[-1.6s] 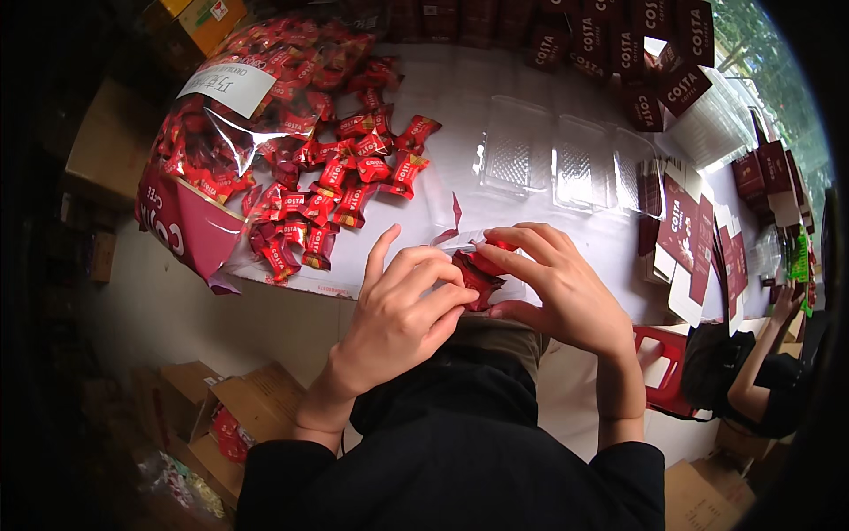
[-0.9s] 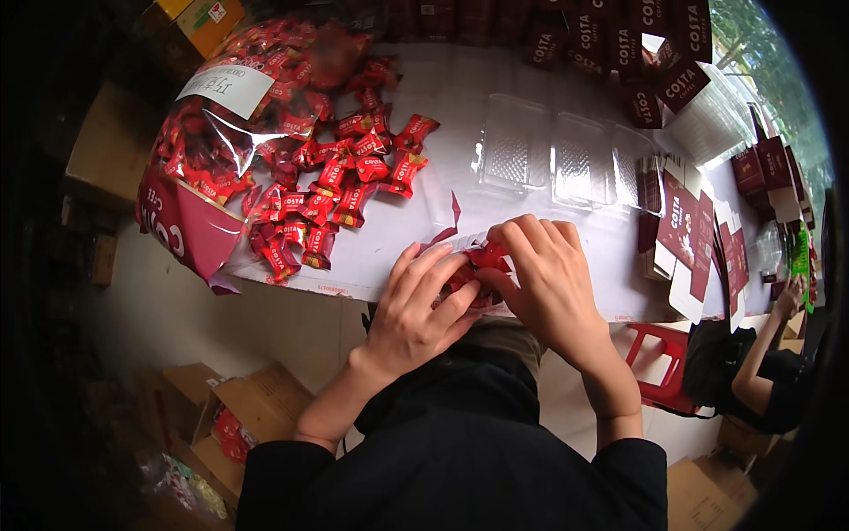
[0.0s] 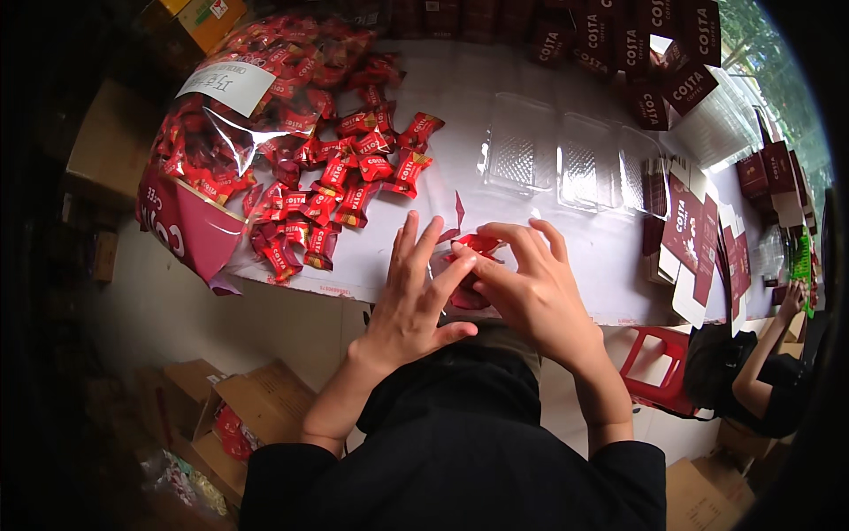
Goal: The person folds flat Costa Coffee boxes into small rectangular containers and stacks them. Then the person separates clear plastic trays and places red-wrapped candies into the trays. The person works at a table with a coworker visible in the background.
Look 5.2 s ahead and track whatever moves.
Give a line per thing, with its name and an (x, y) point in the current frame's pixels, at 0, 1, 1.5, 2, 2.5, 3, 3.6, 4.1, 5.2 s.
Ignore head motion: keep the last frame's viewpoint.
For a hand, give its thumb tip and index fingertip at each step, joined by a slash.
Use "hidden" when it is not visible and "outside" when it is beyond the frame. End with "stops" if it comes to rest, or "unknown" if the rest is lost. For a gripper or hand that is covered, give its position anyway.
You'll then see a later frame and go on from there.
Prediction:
bunch of red and maroon wrapped candies: hidden hidden hidden (337, 248) (339, 271) (345, 244) (324, 245) (294, 245) (420, 363)
handful of red wrapped candies: hidden hidden hidden (361, 207) (356, 199) (355, 194) (377, 200) (365, 226) hidden
left hand: (480, 323)/(468, 255) (484, 330)/(472, 257) (391, 267)/(369, 225) (347, 262)/(336, 236) (343, 279)/(337, 259) (343, 256)/(344, 228) (334, 254)/(319, 220) (303, 244)/(281, 214) (422, 365)/(419, 336)
right hand: (486, 283)/(472, 253) (505, 289)/(497, 261) (518, 289)/(521, 244) (398, 221)/(392, 212) (372, 200)/(356, 192) (368, 188)/(355, 174) (388, 194)/(372, 176) (377, 218)/(372, 215) (432, 389)/(432, 364)

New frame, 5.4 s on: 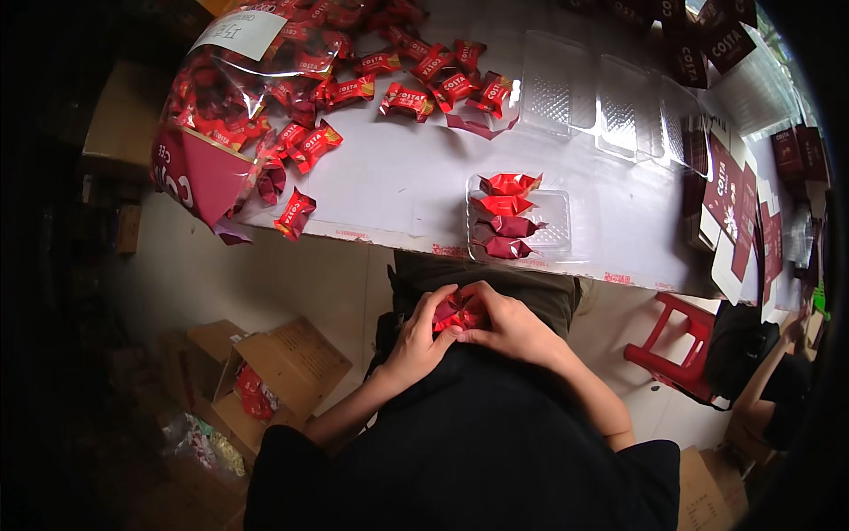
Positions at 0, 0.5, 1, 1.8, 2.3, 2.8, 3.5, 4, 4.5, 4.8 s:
bunch of red and maroon wrapped candies: (458, 313) (473, 327) (475, 327) (465, 333) (460, 343) (462, 324) (539, 345) (569, 222) (556, 233) (551, 231)
left hand: (461, 326)/(454, 287) (477, 327)/(476, 289) (462, 306)/(474, 288) (436, 291)/(466, 279) (439, 287)/(488, 286) (446, 286)/(479, 291) (489, 333)/(513, 309) (533, 282)/(514, 197) (529, 290)/(536, 223) (530, 291)/(530, 223)
right hand: (461, 340)/(462, 292) (478, 352)/(488, 278) (479, 349)/(472, 298) (463, 362)/(468, 310) (466, 368)/(460, 298) (460, 358)/(470, 286) (539, 378)/(563, 297) (571, 260)/(577, 183) (538, 285)/(558, 205) (547, 282)/(569, 204)

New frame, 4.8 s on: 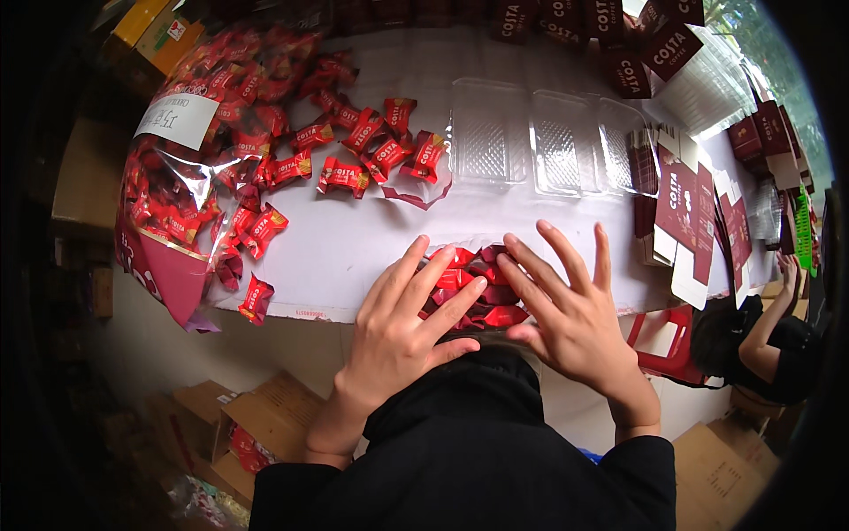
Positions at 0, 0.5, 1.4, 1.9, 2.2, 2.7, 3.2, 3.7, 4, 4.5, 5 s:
clear plastic tray: (475, 287) (475, 287) (466, 279) (461, 276) (466, 271) (468, 265) (404, 171) (349, 255) (309, 246) stops
clear plastic tray: (487, 131) (487, 131) (487, 131) (487, 131) (487, 131) (487, 131) (487, 131) (487, 131) (478, 195) (486, 286) (492, 287)
bunch of red and maroon wrapped candies: (452, 284) (452, 284) (444, 277) (439, 276) (448, 270) (443, 268) (370, 184) (327, 262) (291, 254) stops
bunch of red and maroon wrapped candies: (497, 287) (495, 285) (492, 277) (488, 270) (486, 269) (494, 260) (435, 163) (373, 247) (334, 232) stops
left hand: (484, 346)/(476, 281) (464, 368)/(427, 269) (464, 326)/(483, 312) (454, 315)/(470, 298) (449, 315)/(462, 270) (458, 321)/(461, 226) (388, 240)/(394, 138) (342, 298)/(335, 230) (315, 282)/(297, 221) (486, 339)/(470, 277) (475, 336)/(458, 324)
right hand: (499, 336)/(512, 257) (496, 355)/(513, 266) (524, 324)/(529, 314) (511, 330)/(519, 292) (496, 322)/(499, 255) (518, 306)/(550, 231) (525, 294)/(550, 233) (510, 236)/(501, 184) (481, 258)/(463, 234) (463, 191)/(463, 159) (354, 141)/(371, 122)

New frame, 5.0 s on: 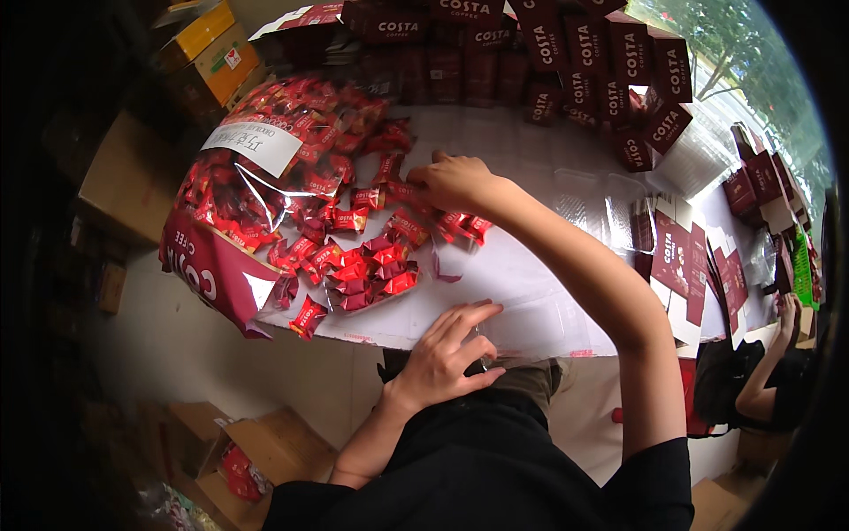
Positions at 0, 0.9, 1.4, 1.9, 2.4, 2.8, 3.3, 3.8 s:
clear plastic tray: (515, 325) (509, 330) (510, 328) (510, 328) (513, 327) (509, 328) (508, 327) (498, 316)
bunch of red wrapped Costa candies: (419, 196) (481, 234) (475, 229) (473, 205) (476, 240) (522, 247) (498, 207) (508, 185)
left hand: (498, 368)/(485, 355) (487, 370)/(494, 325) (488, 367)/(496, 324) (488, 366)/(497, 325) (487, 366)/(498, 324) (487, 364)/(491, 318) (486, 364)/(487, 317) (482, 357)/(451, 295)
right hand: (407, 199)/(420, 186) (491, 248)/(499, 216) (472, 250)/(477, 213) (485, 221)/(475, 205) (490, 244)/(481, 228) (529, 247)/(520, 234) (504, 212)/(515, 198) (514, 195)/(526, 175)

